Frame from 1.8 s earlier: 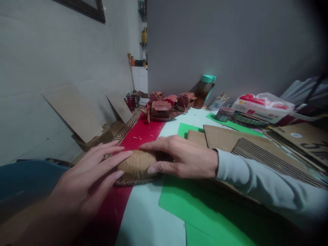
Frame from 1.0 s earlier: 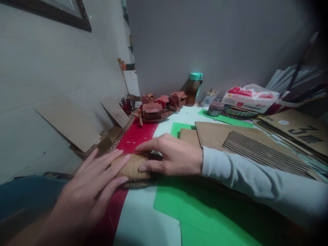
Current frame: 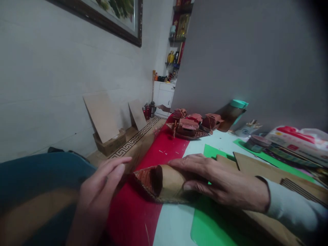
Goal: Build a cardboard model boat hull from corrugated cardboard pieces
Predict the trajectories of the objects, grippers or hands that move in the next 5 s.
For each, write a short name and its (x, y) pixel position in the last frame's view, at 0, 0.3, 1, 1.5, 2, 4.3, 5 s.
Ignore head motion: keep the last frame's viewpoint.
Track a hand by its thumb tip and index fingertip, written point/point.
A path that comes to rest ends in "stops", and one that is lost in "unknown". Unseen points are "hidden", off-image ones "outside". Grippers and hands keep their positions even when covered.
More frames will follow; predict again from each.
cardboard boat hull: (167, 190) (170, 189) (175, 190) (170, 188) (177, 198) (181, 200) (182, 199)
thin curved cardboard canopy piece: (173, 183) (173, 182) (175, 180) (176, 181) (180, 177) (180, 178) (184, 175)
left hand: (124, 166)/(130, 161) (129, 166)/(135, 166) (161, 160)/(164, 169) (159, 166)/(160, 171) (151, 169)/(149, 173) (153, 198)/(163, 190) (176, 187)/(182, 175)
right hand: (182, 184)/(167, 167) (186, 188)/(170, 168) (187, 192)/(170, 168) (191, 177)/(167, 166) (196, 168)/(167, 174) (177, 189)/(176, 187) (197, 177)/(186, 156)

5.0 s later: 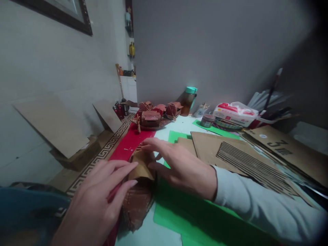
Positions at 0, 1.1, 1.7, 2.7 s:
cardboard boat hull: (139, 191) (142, 179) (139, 185) (138, 188)
left hand: (135, 181)/(139, 168) (125, 174)/(134, 157) (130, 174)/(139, 156) (138, 175)/(138, 157)
right hand: (154, 164)/(142, 148) (158, 186)/(147, 172) (175, 166)/(173, 171) (151, 180)/(150, 177)

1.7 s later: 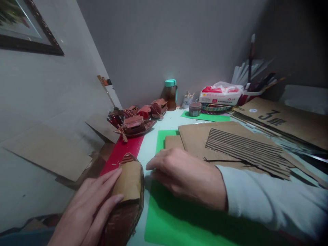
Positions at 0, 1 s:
right hand: (157, 174)/(157, 179) (134, 197)/(136, 192)

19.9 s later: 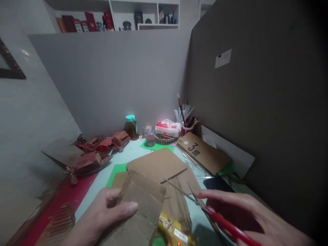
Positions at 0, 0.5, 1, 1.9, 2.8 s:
thin curved cardboard canopy piece: (136, 213) (135, 201) (144, 213) (150, 215) (164, 228)
ribbed corrugated cardboard piece: hidden hidden (150, 187) (155, 189) (163, 203)
red-handled scissors: (208, 210) (186, 190) (186, 199) (185, 215) (184, 221)
left hand: (143, 201)/(145, 200) (138, 191)/(139, 194) (150, 201)/(151, 204) (151, 205)/(151, 207) (165, 222)/(162, 241)
right hand: (223, 223)/(202, 196) (185, 205)/(176, 189) unknown

